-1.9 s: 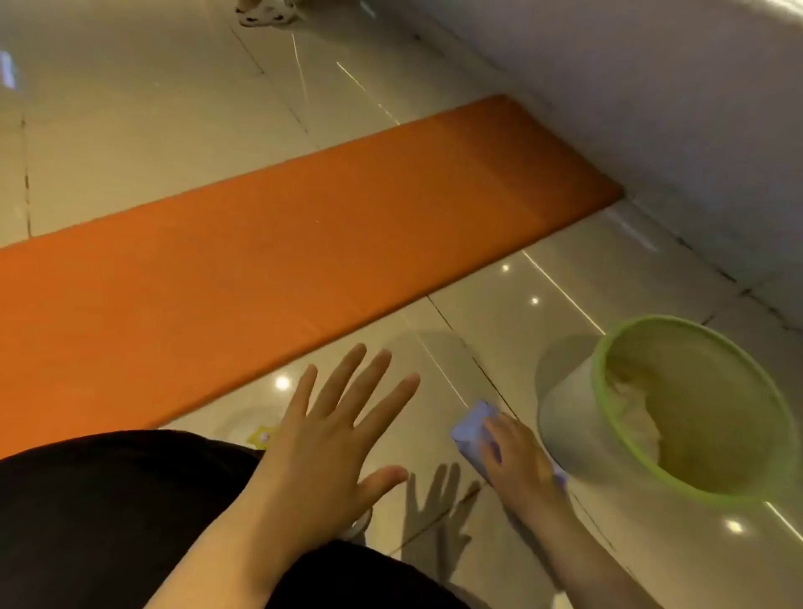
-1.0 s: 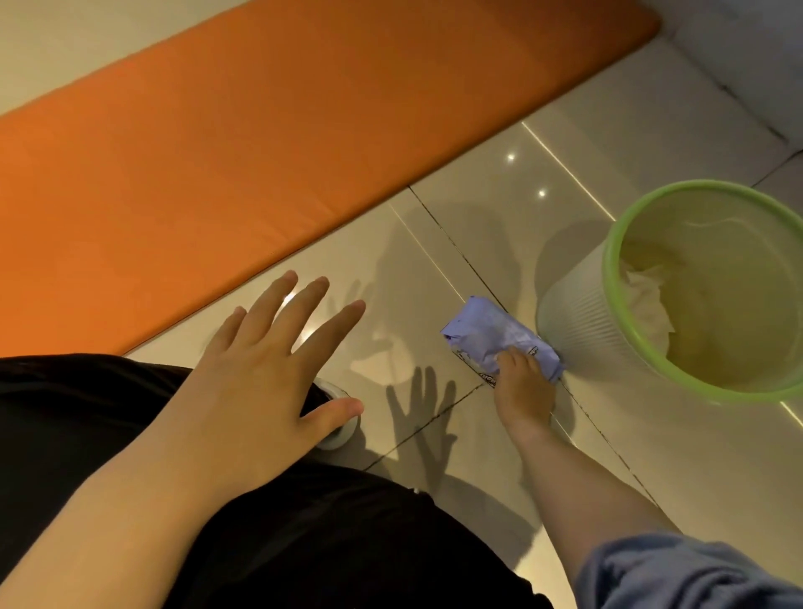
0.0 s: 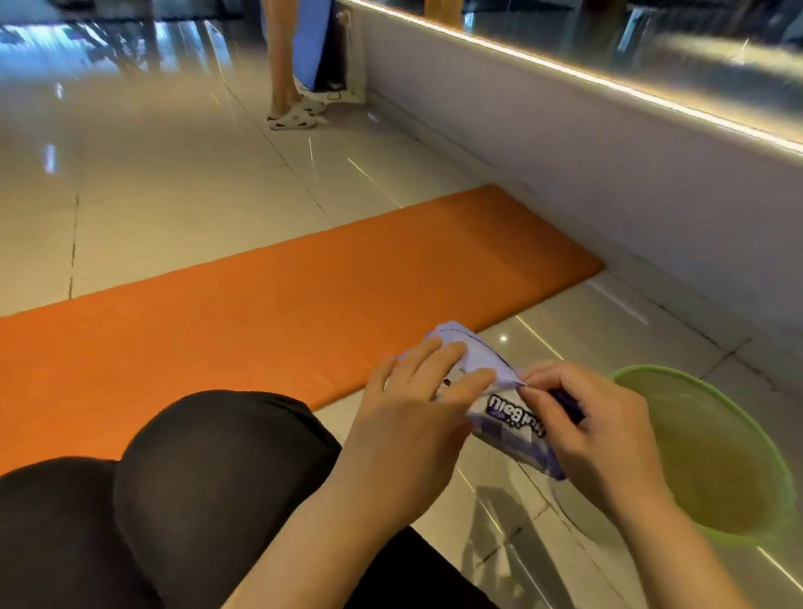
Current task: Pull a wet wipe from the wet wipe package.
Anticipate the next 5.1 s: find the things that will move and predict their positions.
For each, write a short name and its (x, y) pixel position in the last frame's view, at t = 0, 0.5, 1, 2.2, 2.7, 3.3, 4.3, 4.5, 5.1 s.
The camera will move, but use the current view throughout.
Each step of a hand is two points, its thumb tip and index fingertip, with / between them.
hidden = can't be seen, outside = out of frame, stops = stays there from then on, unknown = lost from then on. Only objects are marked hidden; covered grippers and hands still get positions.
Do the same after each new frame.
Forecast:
purple wet wipe package: (496, 401) (250, 414) (244, 350) (201, 382) (223, 388) (230, 380) (215, 387) (201, 389) (191, 402)
left hand: (456, 438)/(482, 375) (233, 471)/(224, 360) (230, 355)/(209, 315) (211, 399)/(165, 332) (217, 415)/(180, 353) (256, 378)/(277, 364) (178, 355)/(193, 364) (155, 378)/(175, 380) (149, 378)/(165, 378)
right hand: (521, 385)/(517, 397) (256, 351)/(266, 361) (289, 401)/(285, 310) (231, 330)/(243, 256) (256, 314)/(241, 266) (285, 332)/(252, 318) (279, 333)/(249, 319) (263, 344)/(244, 333) (236, 375)/(236, 383)

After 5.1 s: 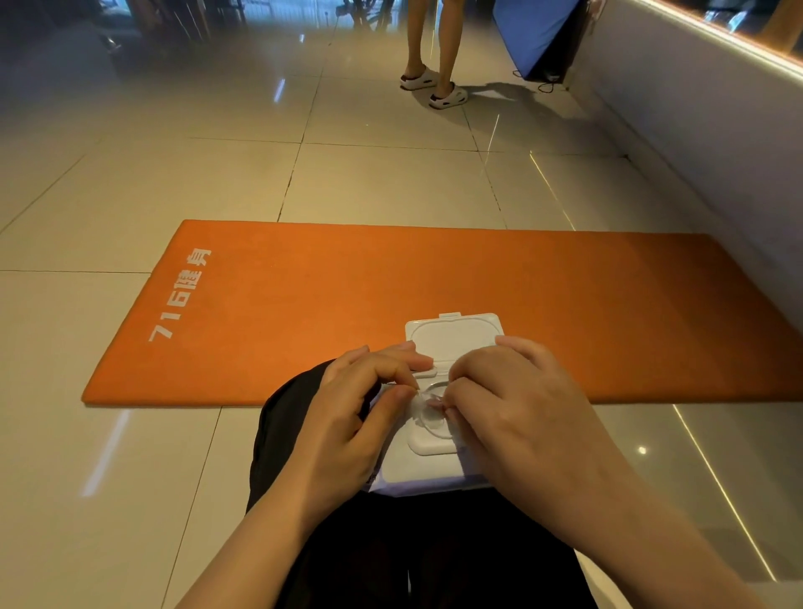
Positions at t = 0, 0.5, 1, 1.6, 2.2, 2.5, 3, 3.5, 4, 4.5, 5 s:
purple wet wipe package: (439, 424) (448, 427) (462, 433) (493, 431) (476, 432) (479, 421) (485, 444) (476, 428) (473, 414) (619, 444) (678, 441)
white wet wipe: (435, 402) (449, 410) (491, 374) (629, 373) (564, 411) (569, 418) (573, 423) (597, 419) (558, 402) (645, 359) (678, 412)
left hand: (402, 379)/(415, 385) (400, 376)/(415, 384) (400, 379)/(418, 381) (449, 406)/(463, 381) (460, 428)/(448, 426) (493, 464)/(502, 422) (456, 346)/(449, 301) (475, 511)/(480, 434) (463, 457)/(471, 403) (550, 445)/(542, 392) (590, 424)/(604, 401)
right hand: (461, 399)/(459, 406) (465, 399)/(467, 386) (542, 298)/(536, 317) (637, 320)/(653, 299) (519, 435)/(503, 389) (524, 429)/(505, 382) (524, 435)/(506, 385) (574, 438)/(560, 386) (493, 463)/(501, 428) (633, 389)/(612, 372) (614, 447)/(624, 422)

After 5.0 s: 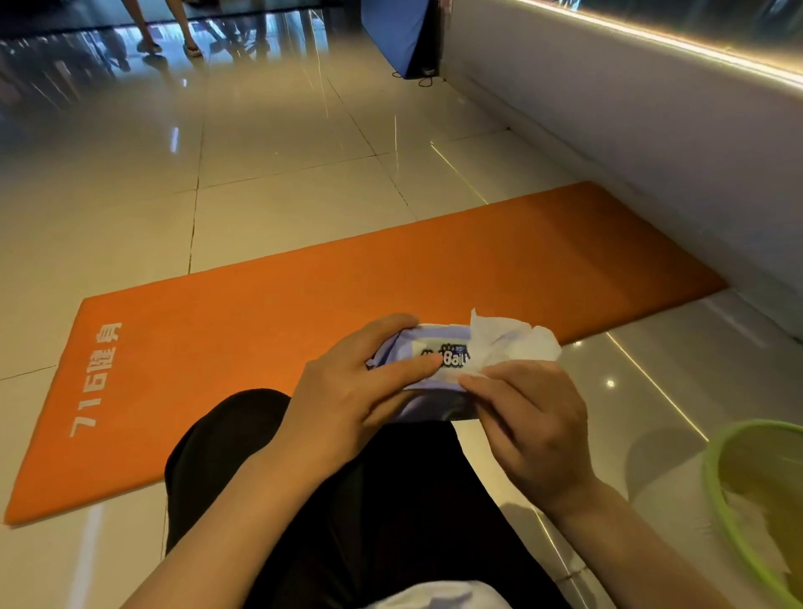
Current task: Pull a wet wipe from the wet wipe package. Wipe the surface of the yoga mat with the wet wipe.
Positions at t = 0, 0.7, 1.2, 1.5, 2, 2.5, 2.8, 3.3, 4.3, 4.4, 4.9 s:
purple wet wipe package: (442, 370) (577, 545) (594, 557) (594, 557) (594, 557) hidden hidden hidden (594, 553) (590, 565) (628, 538)
white wet wipe: (509, 344) (575, 490) (605, 556) (589, 460) (367, 429) (258, 423) (268, 363) (245, 272) (534, 526) (541, 510) (550, 484)
left hand: (428, 378)/(444, 354) (530, 524)/(532, 521) (572, 519)/(569, 504) (575, 462)/(570, 395) (326, 427)/(318, 380) (125, 387)/(100, 407) (139, 339)/(96, 304) (127, 255)/(87, 210) (535, 470)/(566, 473) (528, 483)/(561, 487) (533, 457)/(562, 457)
right hand: (472, 390)/(471, 366) (593, 540)/(587, 549) (605, 518)/(608, 499) (589, 429)/(585, 435) (406, 322)/(373, 342) (312, 283)/(294, 300) (340, 260)/(351, 230) (326, 203)/(317, 188) (566, 581)/(573, 540) outside/(558, 580) (624, 607)/(608, 531)

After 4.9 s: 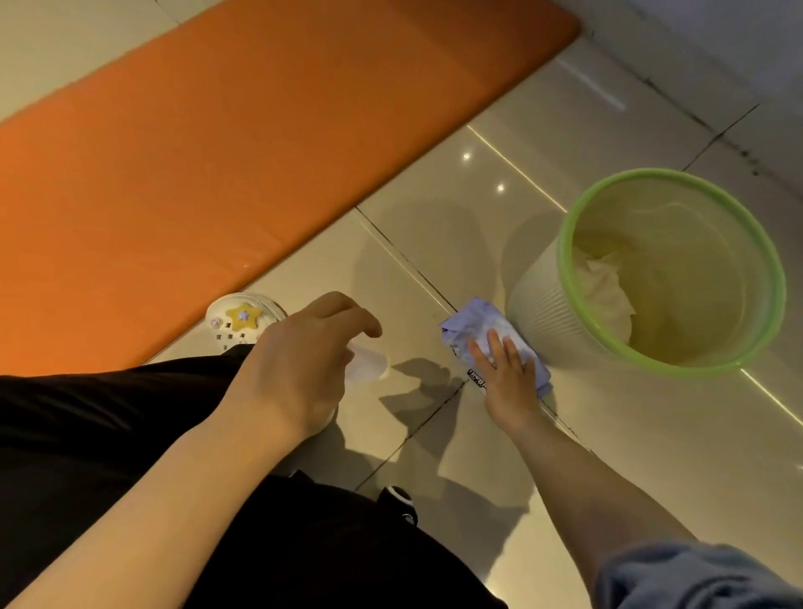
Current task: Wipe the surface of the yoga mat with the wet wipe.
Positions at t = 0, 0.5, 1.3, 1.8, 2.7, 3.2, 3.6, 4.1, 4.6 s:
white wet wipe: (364, 364) (345, 355) (604, 555) (359, 248) (235, 91) (220, 204) (253, 129) (296, 186) (288, 171)
orange yoga mat: (213, 163) (213, 163) (213, 163) (213, 163) (213, 163) (213, 163) (213, 163) (61, 186) (16, 172)
left hand: (335, 340)/(375, 324) (331, 315)/(375, 282) unknown
right hand: (496, 406)/(478, 349) (395, 349)/(397, 295) (592, 345)/(565, 80) (348, 102)/(401, 98) (233, 25)/(257, 39) (205, 152)/(202, 165) (263, 122)/(255, 125) (337, 243)/(317, 203) (320, 210)/(300, 182)

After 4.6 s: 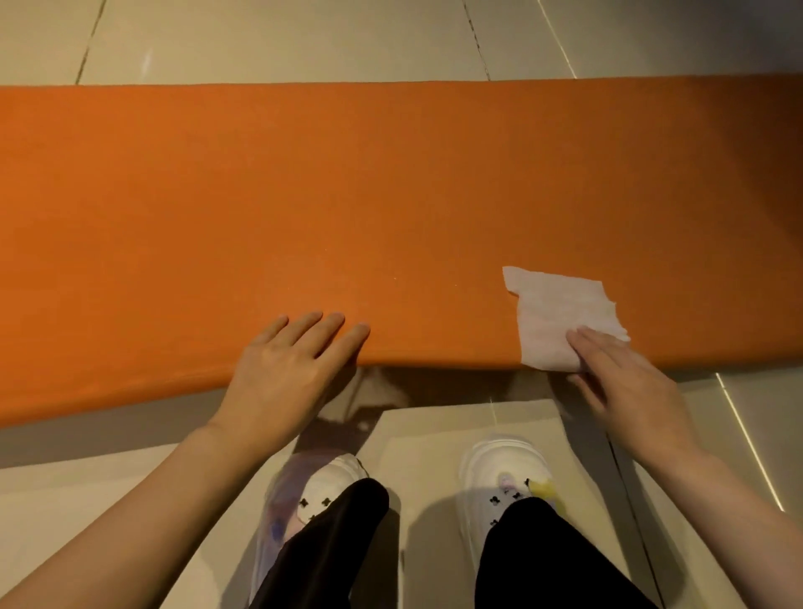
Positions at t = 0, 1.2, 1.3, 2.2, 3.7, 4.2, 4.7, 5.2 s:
white wet wipe: (562, 318) (586, 283) (578, 320) (580, 315) (240, 352) (402, 312) (500, 344) (509, 318)
orange yoga mat: (326, 226) (285, 254) (289, 256) (253, 231) (112, 249) (61, 282) (86, 269) (89, 259)
left hand: (344, 362)/(352, 327) (391, 447)/(396, 380) (401, 434)/(399, 351) (311, 377)/(334, 344) (140, 444)/(126, 385) (253, 470)/(252, 388) (214, 443)/(252, 388) (178, 410)/(224, 364)
right hand: (573, 390)/(571, 341) (609, 314)/(597, 284) (592, 373)/(570, 335) (588, 391)/(581, 342) (293, 426)/(256, 410) (441, 295)/(419, 301) (499, 416)/(498, 354) (533, 378)/(523, 330)

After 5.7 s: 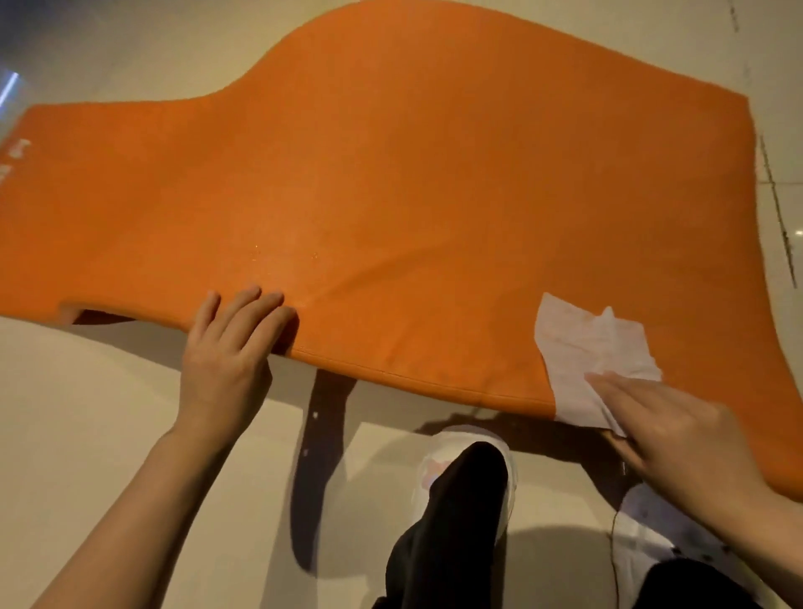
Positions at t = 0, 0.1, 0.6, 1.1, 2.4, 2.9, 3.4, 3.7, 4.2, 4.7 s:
white wet wipe: (595, 362) (604, 375) (563, 341) (611, 358) outside outside (352, 254) (383, 298) hidden hidden
orange yoga mat: (333, 195) (339, 207) (304, 161) (345, 213) (195, 67) outside (165, 208) (133, 231) (36, 270) (36, 270)
left hand: (248, 331)/(277, 301) (276, 344)/(303, 315) (203, 256)/(228, 225) (297, 340)/(315, 314) (187, 184)/(140, 152) outside (209, 340)/(189, 289) (238, 347)/(209, 279) unknown
right hand: (617, 445)/(602, 383) (628, 448)/(612, 393) (567, 406)/(563, 363) (619, 423)/(607, 384) outside (683, 15)/outside (409, 295)/(399, 259) (400, 285)/(406, 268) unknown

